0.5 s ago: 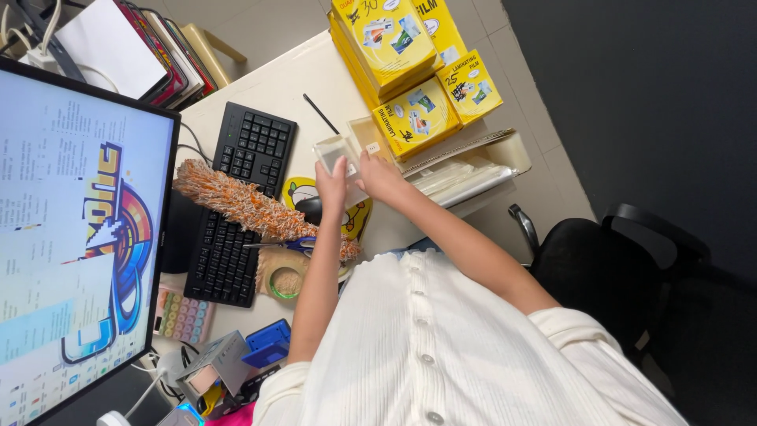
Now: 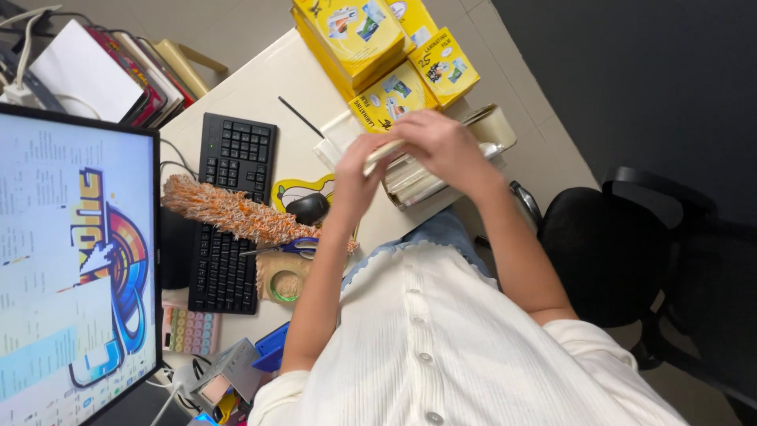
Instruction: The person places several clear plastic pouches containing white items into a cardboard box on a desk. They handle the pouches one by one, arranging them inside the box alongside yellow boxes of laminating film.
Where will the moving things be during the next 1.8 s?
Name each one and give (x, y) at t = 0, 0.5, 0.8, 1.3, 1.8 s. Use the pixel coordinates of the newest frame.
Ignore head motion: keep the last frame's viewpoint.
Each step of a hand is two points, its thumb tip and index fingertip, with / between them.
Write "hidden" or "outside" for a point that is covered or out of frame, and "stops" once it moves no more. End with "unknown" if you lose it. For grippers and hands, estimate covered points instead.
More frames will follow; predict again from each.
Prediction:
bunch of clear plastic pouches: (384, 153) (495, 135) (509, 122) (499, 122) (497, 127)
left hand: (390, 157)/(393, 139) (465, 176)/(467, 151) (462, 184)/(464, 144) (456, 185)/(464, 152) (456, 185)/(463, 152)
right hand: (401, 147)/(393, 133) (513, 138)/(512, 127) (518, 124)/(527, 112) (514, 125)/(522, 118) (505, 134)/(510, 125)

